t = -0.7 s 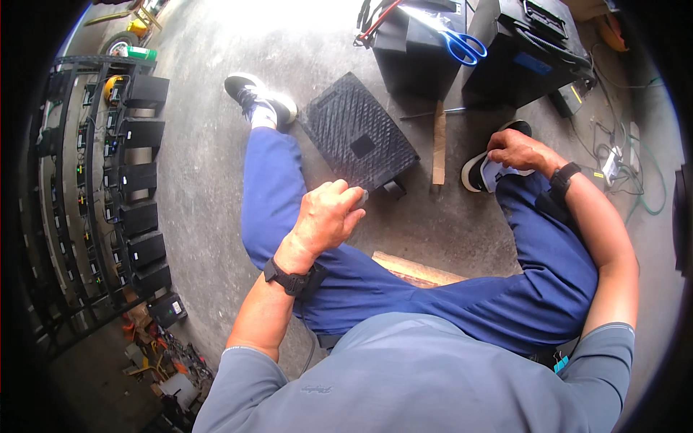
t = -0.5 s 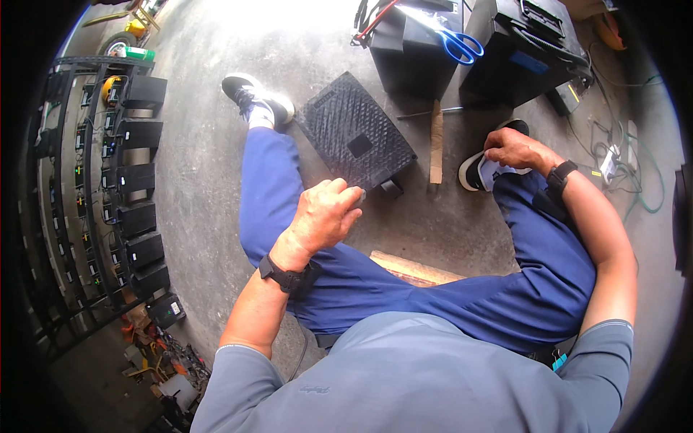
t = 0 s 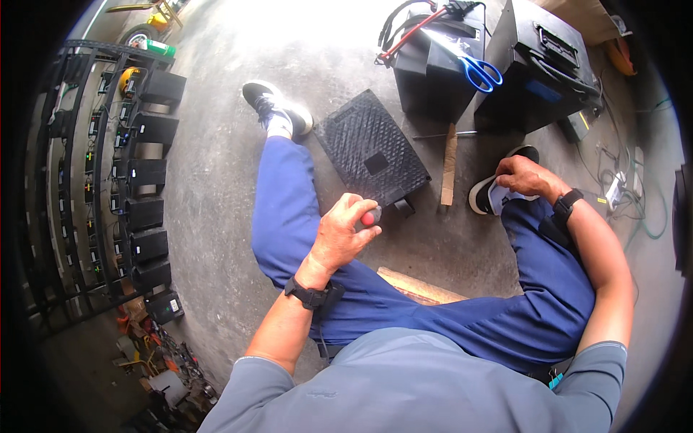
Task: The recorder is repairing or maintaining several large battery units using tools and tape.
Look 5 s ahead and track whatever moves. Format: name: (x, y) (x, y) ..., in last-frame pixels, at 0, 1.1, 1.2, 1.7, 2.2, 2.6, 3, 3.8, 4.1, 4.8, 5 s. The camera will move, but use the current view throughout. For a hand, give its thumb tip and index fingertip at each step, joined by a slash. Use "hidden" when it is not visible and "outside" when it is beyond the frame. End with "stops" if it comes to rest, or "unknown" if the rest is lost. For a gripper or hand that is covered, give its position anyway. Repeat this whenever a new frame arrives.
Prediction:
screwdriver with gray handle and red cap: (371, 218) (377, 222) (372, 220) (369, 211) (368, 206) (380, 176) (394, 174) (434, 180) (430, 181) hidden hidden
left hand: (376, 232)/(374, 208) (382, 227)/(377, 215) (382, 230)/(374, 213) (379, 223)/(369, 201) (379, 217)/(368, 197) (371, 184)/(359, 158) (393, 186)/(384, 158) (449, 189)/(436, 168) (442, 194)/(433, 172) (428, 185)/(435, 169) (430, 187)/(433, 170)
right hand: (500, 182)/(499, 178) (495, 186)/(494, 182) (492, 186)/(491, 180) (493, 182)/(493, 177) (499, 185)/(501, 178) (499, 181)/(498, 176) (499, 179)/(499, 175) (464, 183)/(467, 170) (432, 200)/(439, 175) (421, 196)/(430, 174) (427, 189)/(431, 178)

